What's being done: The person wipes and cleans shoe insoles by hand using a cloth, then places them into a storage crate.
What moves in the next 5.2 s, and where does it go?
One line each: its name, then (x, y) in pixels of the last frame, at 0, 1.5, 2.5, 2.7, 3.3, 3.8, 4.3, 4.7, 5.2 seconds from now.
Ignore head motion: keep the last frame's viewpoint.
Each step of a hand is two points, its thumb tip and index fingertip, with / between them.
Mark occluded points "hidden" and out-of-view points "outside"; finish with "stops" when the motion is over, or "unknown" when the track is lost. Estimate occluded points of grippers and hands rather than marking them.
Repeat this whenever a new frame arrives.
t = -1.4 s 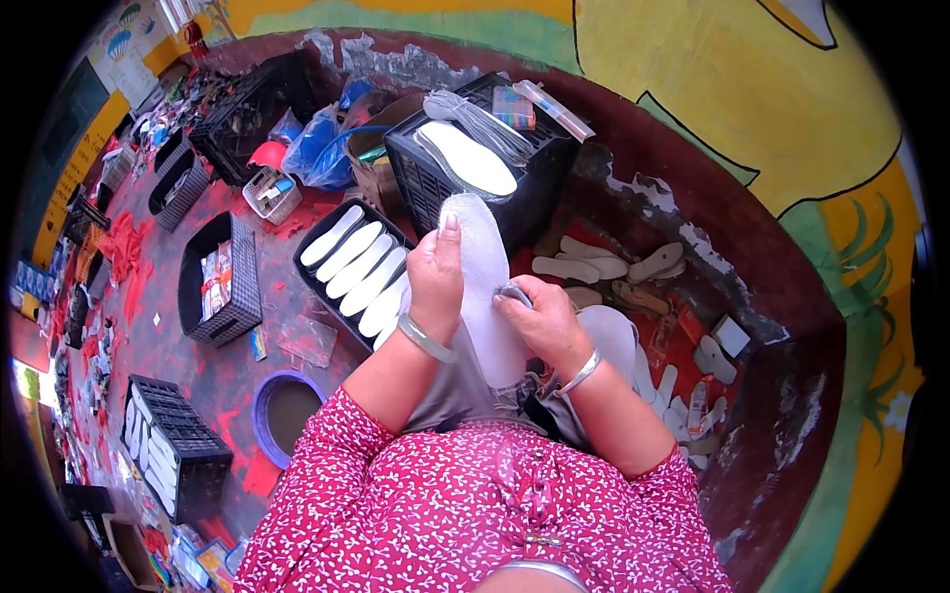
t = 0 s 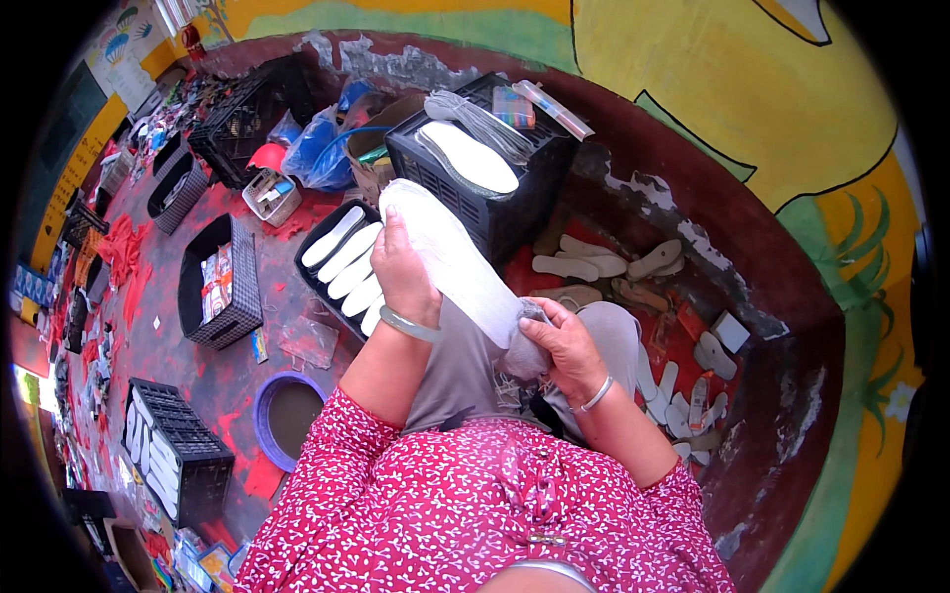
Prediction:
white insole: (453, 264) (494, 334) (504, 308) (504, 311) (485, 299) (455, 278) (473, 236) (436, 213) (479, 246)
grey cloth: (528, 334) (563, 284) (550, 257) (543, 265) (519, 296) (511, 329) (541, 296) (478, 355) (590, 285)
left hand: (388, 209)/(414, 201) (531, 301)/(539, 298) (513, 260)/(525, 259) (508, 258)/(520, 259) (471, 237)/(485, 234) (412, 211)/(425, 207) (480, 241)/(493, 234) (434, 212)/(445, 197) (479, 266)/(490, 246)
right hand: (526, 319)/(516, 300) (559, 291)/(553, 259) (551, 252)/(537, 221) (534, 254)/(528, 239) (501, 305)/(509, 291) (497, 335)/(503, 322) (523, 298)/(525, 292) (468, 360)/(466, 355) (612, 263)/(599, 244)

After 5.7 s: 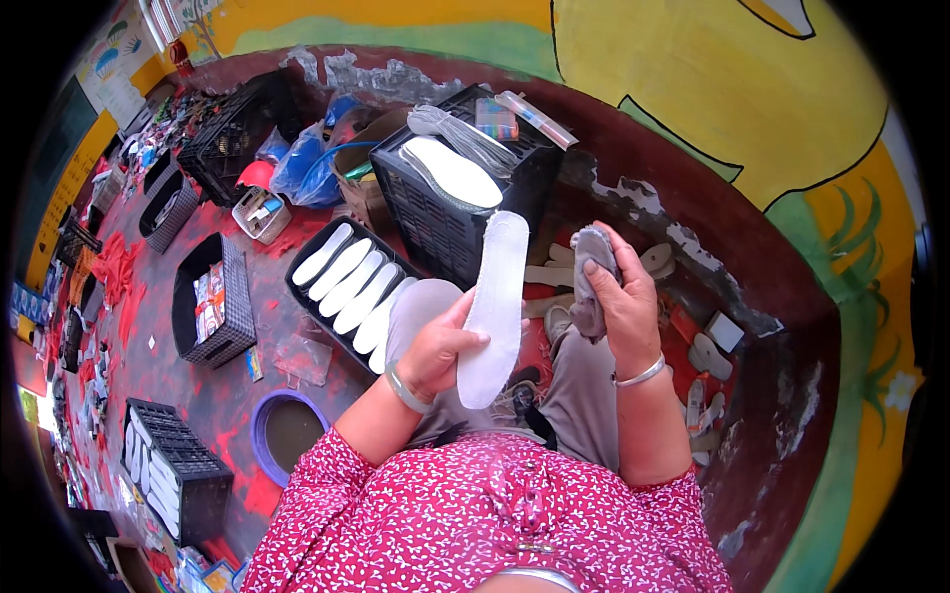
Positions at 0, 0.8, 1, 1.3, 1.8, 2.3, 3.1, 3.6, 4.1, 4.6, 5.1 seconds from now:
white insole: (494, 308) (505, 326) (492, 305) (476, 309) (494, 346) (481, 336) (480, 342) (474, 314) (492, 336) (439, 313) (329, 349)
grey cloth: (592, 274) (523, 271) (485, 307) (464, 346) (530, 272) (488, 321) (505, 287) (451, 349) (502, 276) (454, 383) (537, 348)
left hand: (489, 338)/(506, 283) (484, 361)/(516, 293) (472, 323)/(502, 274) (458, 283)/(487, 273) (481, 314)/(505, 304) (467, 317)/(494, 299) (456, 321)/(497, 308) (456, 281)/(488, 262) (472, 294)/(505, 279) (413, 280)/(439, 257) (314, 333)/(317, 323)
right hand: (585, 264)/(597, 230) (532, 282)/(525, 257) (503, 314)/(494, 290) (476, 362)/(465, 340) (540, 281)/(532, 262) (501, 330)/(492, 303) (512, 315)/(502, 296) (467, 364)/(457, 343) (517, 287)/(507, 270) (471, 395)/(456, 377) (538, 342)/(535, 327)

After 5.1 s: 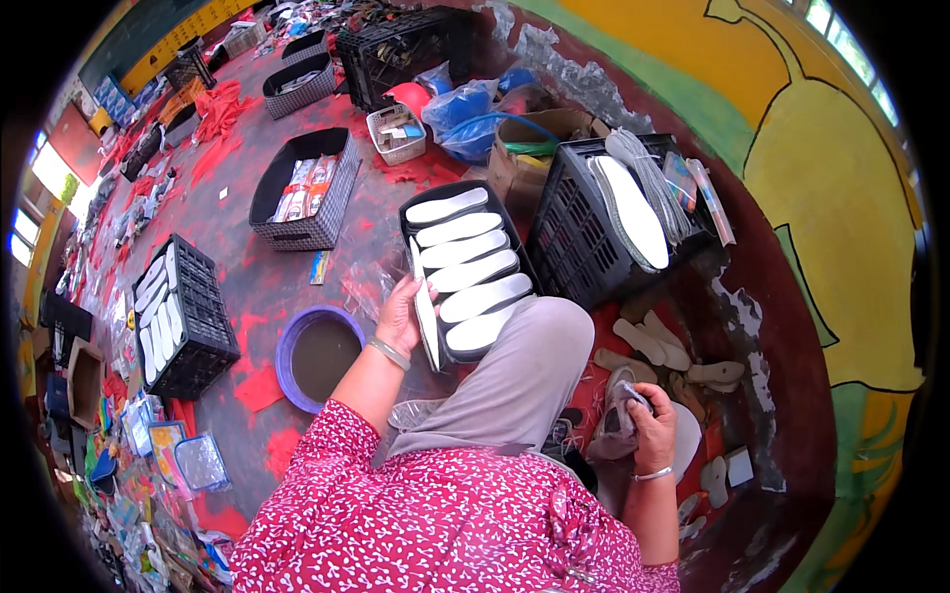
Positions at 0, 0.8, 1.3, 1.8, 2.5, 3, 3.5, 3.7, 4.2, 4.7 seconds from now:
white insole: (425, 304) (469, 264) stops
grey cloth: (623, 411) (609, 395) (601, 392) (599, 394) (596, 395) (598, 398) (597, 398) (596, 399) (593, 398) (618, 411)
white insole: (632, 211) (632, 211) (632, 211) (632, 211) (632, 211) (632, 211) (633, 208) (628, 197) (611, 142) (582, 190)
left hand: (420, 282)/(425, 273) (472, 272)/(482, 246) (479, 279)/(485, 262) (489, 291)/(482, 269) (489, 280)/(479, 268) (623, 273)/(633, 231) (624, 244)/(629, 234) (627, 228)/(626, 223) (603, 142)/(607, 138) (553, 104)/(569, 104)
right hand: (628, 405)/(632, 391) (608, 395)/(610, 383) (598, 397)/(598, 386) (597, 397)/(598, 385) (594, 397)/(595, 384) (597, 400)/(598, 387) (598, 399)/(597, 387) (596, 400)/(596, 387) (593, 399)/(595, 388) (630, 398)/(625, 390)

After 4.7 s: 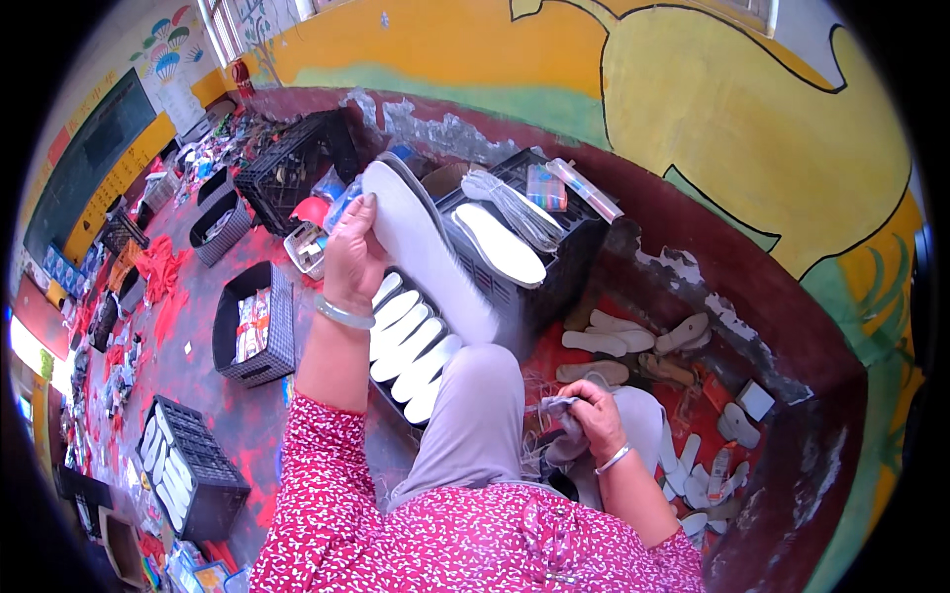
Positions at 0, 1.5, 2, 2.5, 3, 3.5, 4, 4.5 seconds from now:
grey cloth: (561, 420) (553, 422) (567, 412) (544, 431) (535, 448) (531, 457) (542, 445) (583, 377)
white insole: (426, 252) (520, 411) (541, 389) (505, 345) (514, 350) (493, 364) (501, 354) (507, 363)
left hand: (367, 198)/(382, 189) (519, 354)/(531, 340) (531, 385)/(535, 349) (493, 343)/(496, 321) (500, 344)/(504, 329) (489, 344)/(515, 331) (484, 340)/(490, 323) (491, 350)/(501, 334)
right hand: (568, 404)/(559, 399) (548, 393)/(535, 392) (572, 374)/(557, 374) (542, 400)/(527, 397) (530, 416)/(520, 415) (523, 435)/(510, 435) (546, 410)/(534, 411) (612, 372)/(590, 343)

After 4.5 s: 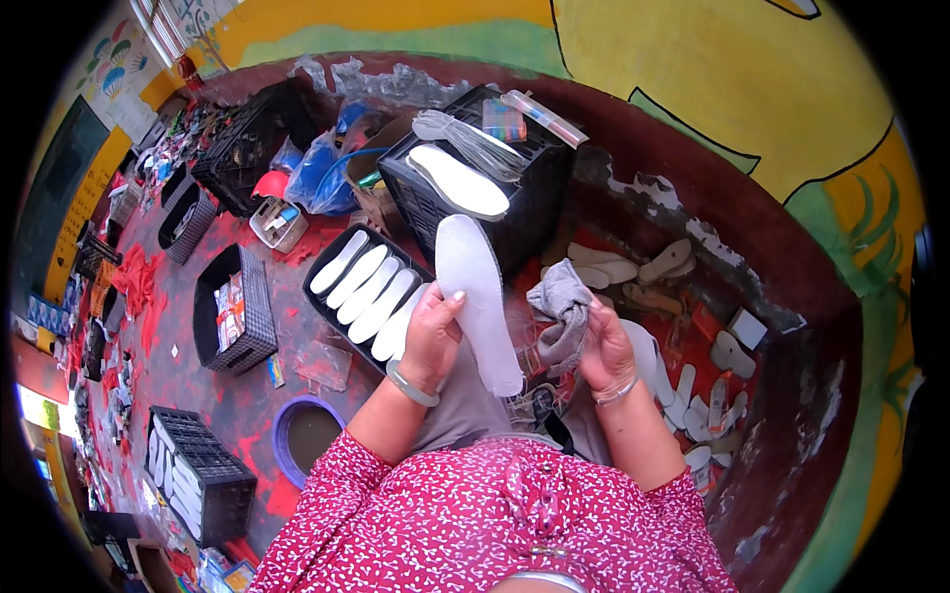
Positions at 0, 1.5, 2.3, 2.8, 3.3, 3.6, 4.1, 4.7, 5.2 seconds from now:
grey cloth: (561, 311) (587, 318) (638, 315) (560, 293) (537, 310) (512, 325) (501, 338) (494, 361) (521, 349)
white insole: (477, 304) (524, 362) (483, 365) (513, 346) (507, 341) (493, 320) (473, 306) (449, 301) (379, 262)
left hand: (458, 292)/(467, 274) (536, 362)/(545, 345) (489, 355)/(497, 348) (520, 332)/(528, 324) (509, 326)/(516, 317) (494, 314)/(498, 305) (466, 281)/(468, 272) (440, 271)/(440, 262) (345, 241)/(352, 230)
right hand: (592, 303)/(565, 275) (585, 314)/(584, 289) (666, 282)/(654, 277) (558, 294)/(551, 276) (528, 318)/(531, 300) (505, 341)/(508, 328) (496, 356)/(501, 345) (490, 376)/(495, 365) (524, 345)/(509, 343)

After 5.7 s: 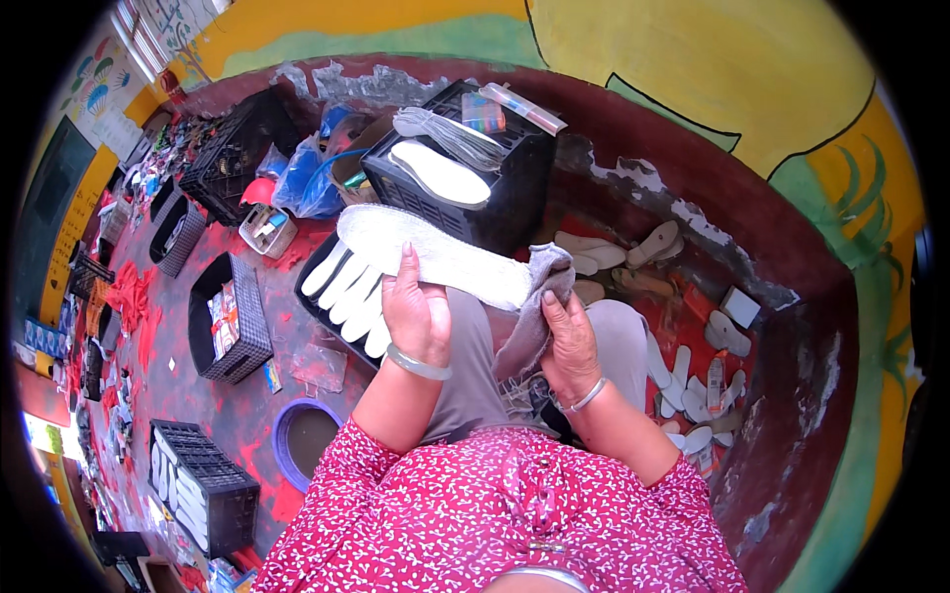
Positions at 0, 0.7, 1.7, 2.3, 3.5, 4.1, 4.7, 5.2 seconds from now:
grey cloth: (540, 299) (585, 297) (541, 267) (507, 300) (513, 330) (565, 314) (557, 288) (643, 268)
white insole: (435, 258) (521, 352) (516, 334) (494, 313) (463, 276) (531, 351) (502, 355) (520, 355)
left hand: (406, 247)/(402, 229) (518, 336)/(526, 299) (519, 303)/(529, 302) (485, 277)/(498, 274) (453, 248)/(457, 235) (546, 334)/(563, 316) (540, 326)/(545, 320) (521, 367)/(521, 360)
right hand: (544, 295)/(537, 274) (589, 311)/(580, 275) (559, 255)/(546, 240) (509, 312)/(507, 291) (526, 330)/(519, 304) (597, 279)/(585, 254) (568, 273)/(558, 241) (675, 237)/(659, 236)

